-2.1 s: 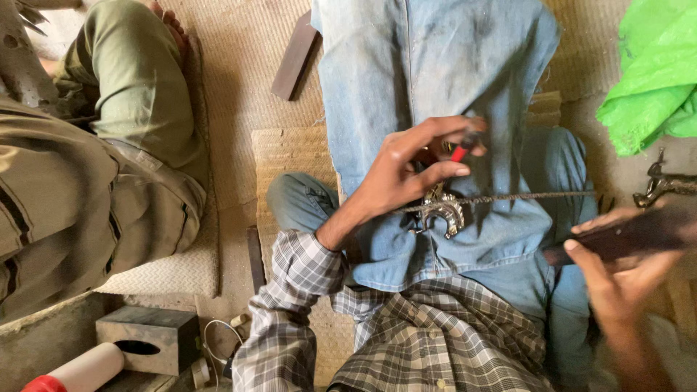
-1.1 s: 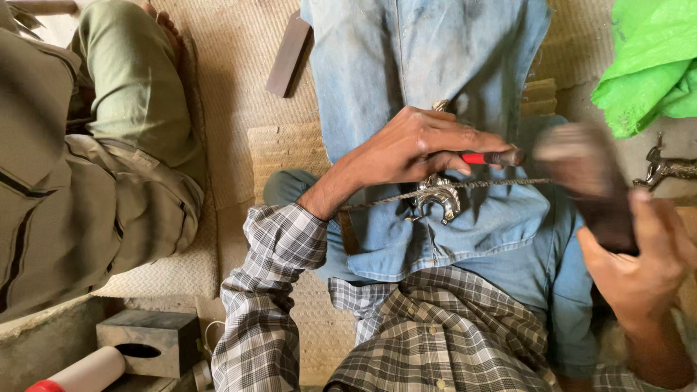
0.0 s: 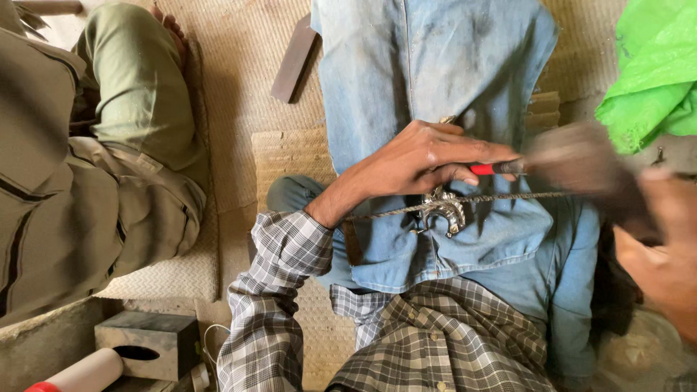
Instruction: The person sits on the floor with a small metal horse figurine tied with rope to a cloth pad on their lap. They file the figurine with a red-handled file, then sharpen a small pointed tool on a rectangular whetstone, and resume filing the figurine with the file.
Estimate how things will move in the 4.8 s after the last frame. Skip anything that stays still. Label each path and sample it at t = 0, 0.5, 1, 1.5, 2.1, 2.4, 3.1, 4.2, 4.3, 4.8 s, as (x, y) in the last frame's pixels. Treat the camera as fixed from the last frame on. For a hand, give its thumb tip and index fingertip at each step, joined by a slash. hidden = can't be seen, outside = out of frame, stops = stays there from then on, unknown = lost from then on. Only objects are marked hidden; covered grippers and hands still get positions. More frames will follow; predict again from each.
red-handled metal chisel: (485, 169) (452, 140) (460, 158) (466, 163) (468, 157) stops
dark wooden mallet stick: (599, 180) (604, 138) (576, 126) (555, 128) (574, 122) (587, 114) (587, 123) (581, 120) (659, 38) (572, 122)
left hand: (451, 168)/(508, 155) (458, 160)/(457, 106) (454, 167)/(473, 129) (461, 175)/(477, 148) (467, 167)/(485, 126) (472, 170)/(487, 124) (471, 171)/(482, 125) (472, 167)/(483, 120) (471, 164)/(484, 122) (473, 170)/(487, 130)
right hand: (615, 224)/(655, 185) (610, 180)/(654, 124) (618, 162)/(628, 106) (610, 171)/(588, 106) (630, 166)/(619, 95) (646, 166)/(636, 93) (657, 155)/(655, 110) (650, 151)/(634, 102) (652, 152)/(638, 101) (660, 141)/(601, 90)

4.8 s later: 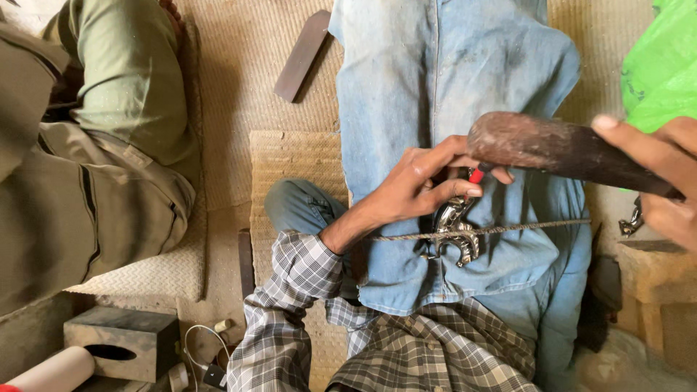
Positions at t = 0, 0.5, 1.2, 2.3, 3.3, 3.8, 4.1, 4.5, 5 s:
red-handled metal chisel: (477, 175) (479, 174) (478, 171) (475, 172) (384, 165) (440, 135) (437, 137) (414, 153) (394, 213)
dark wooden mallet stick: (572, 150) (645, 101) (577, 141) (634, 100) (570, 255) (511, 197) (508, 195) (510, 219) (538, 222)
left hand: (477, 191)/(495, 154) (478, 188)/(504, 144) (481, 189)/(496, 153) (478, 188)/(499, 144) (373, 178)/(393, 146) (422, 143)/(449, 113) (408, 154)/(434, 120) (391, 182)/(411, 141) (375, 228)/(392, 203)
right hand: (651, 176)/(605, 124) (652, 185)/(644, 122) (643, 181)/(629, 127) (660, 184)/(617, 129) (530, 276)/(541, 243) (476, 224)/(495, 195) (470, 221)/(489, 193) (478, 246)/(489, 211) (493, 249)/(503, 213)

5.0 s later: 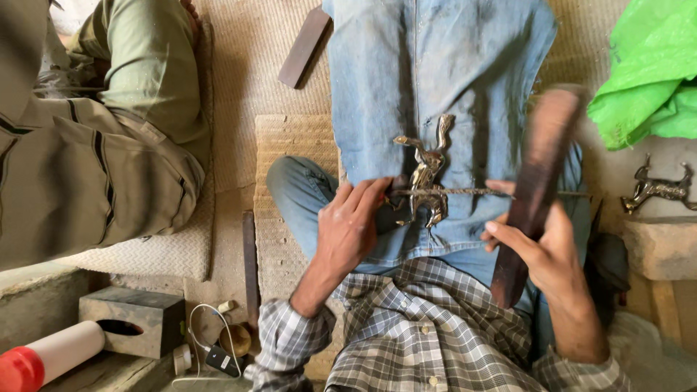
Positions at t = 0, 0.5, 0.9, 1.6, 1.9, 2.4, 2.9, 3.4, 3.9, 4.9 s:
red-handled metal chisel: (390, 188) (374, 209) (402, 178) (437, 190) (440, 192) (440, 193) (441, 190) (427, 182) (434, 189) (435, 189)
dark wooden mallet stick: (536, 196) (539, 204) (594, 254) (602, 199) (618, 230) (525, 194) (537, 191) (543, 182) (605, 191) (553, 156)
left hand: (372, 205)/(387, 177) (361, 218)/(375, 195) (411, 186)/(408, 156) (430, 201)/(448, 163) (432, 206)/(458, 167) (428, 205)/(458, 165) (426, 206)/(457, 163) (422, 196)/(439, 156) (431, 204)/(450, 161) (428, 204)/(452, 157)
right hand: (492, 225)/(501, 189) (498, 233)/(513, 196) (542, 240)/(551, 245) (549, 243)/(574, 237) (566, 240)/(580, 236) (551, 235)/(542, 215) (554, 239)/(569, 188) (535, 224)/(558, 165) (550, 219)/(566, 215) (535, 212)/(547, 171)

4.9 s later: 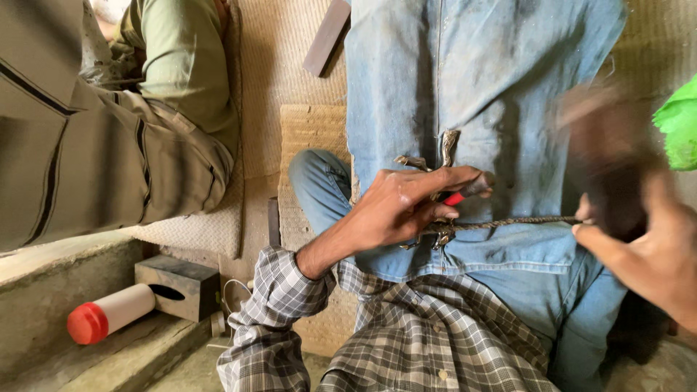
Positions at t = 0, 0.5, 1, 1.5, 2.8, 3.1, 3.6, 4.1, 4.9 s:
red-handled metal chisel: (455, 198) (454, 200) (455, 200) (450, 192) (438, 172) (449, 177) (431, 177) (440, 198) (442, 198)
dark wooden mallet stick: (606, 163) (560, 191) (605, 181) (569, 202) (643, 269) (644, 256) (576, 179) (565, 190) (564, 194)
left hand: (447, 211)/(476, 166) (441, 213)/(471, 171) (450, 215)/(473, 172) (451, 205)/(470, 166) (442, 189)/(454, 135) (449, 188)/(470, 144) (433, 192)/(445, 148) (438, 209)/(447, 170) (442, 210)/(455, 169)
right hand: (575, 225)/(596, 181) (583, 233)/(584, 175) (603, 231)/(623, 166) (600, 238)/(615, 184) (589, 268)/(657, 238) (584, 274)/(629, 274) (583, 232)/(626, 180) (569, 228)/(598, 178) (601, 232)/(616, 178)

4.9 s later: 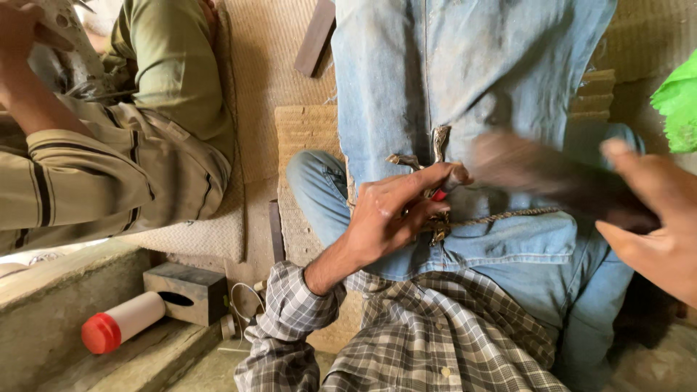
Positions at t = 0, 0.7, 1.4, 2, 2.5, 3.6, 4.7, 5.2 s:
red-handled metal chisel: (440, 194) (442, 197) (443, 196) (443, 195) (445, 194) hidden (387, 194) (379, 202)
dark wooden mallet stick: (564, 182) (566, 167) (565, 180) (568, 168) (551, 178) hidden hidden hidden
thin twisted rope: (488, 219) (488, 219) (488, 219) (488, 219) (488, 219) (488, 219) (494, 194) (493, 194)
left hand: (441, 205)/(451, 165) (437, 208)/(451, 166) (442, 211)/(455, 167) (439, 210)/(456, 166) (444, 207)/(460, 162) outside (401, 219)/(403, 182) (376, 208)/(379, 195)
right hand: (604, 218)/(617, 164) (593, 219)/(602, 159) (586, 221)/(600, 148) (591, 212)/(604, 137) (595, 211)/(595, 148) unknown

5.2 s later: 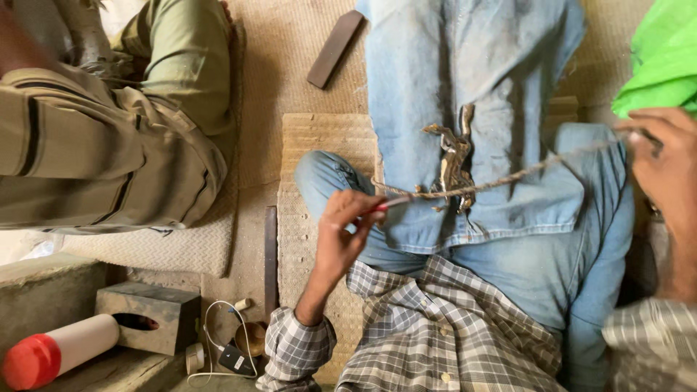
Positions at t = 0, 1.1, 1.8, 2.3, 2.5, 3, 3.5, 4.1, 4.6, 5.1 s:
red-handled metal chisel: (382, 206) (547, 220) (562, 153) (578, 143) (589, 148) (580, 150) (591, 144) (569, 133) (538, 115) (569, 134)
thin twisted rope: (501, 182) (465, 186) stops
rectangular brown whetstone: (334, 49) (337, 50) (452, 54) (462, 84) (463, 86) (463, 86) (464, 85) stops
left hand: (379, 212)/(383, 198) (343, 69)/(311, 39) (406, 92)/(405, 12) (422, 127)/(439, 44) (426, 123)/(430, 64) (430, 125)/(429, 72) (433, 123)/(431, 71) (435, 120)/(435, 69) stops
right hand: (628, 125)/(614, 118) (557, 226)/(543, 211) (567, 160)/(564, 143) (546, 141)/(543, 125) (555, 147)/(550, 133) (567, 164)/(550, 139) (568, 156)/(549, 132) (558, 147)/(531, 122) (551, 145)/(520, 117) (566, 150)/(529, 123)

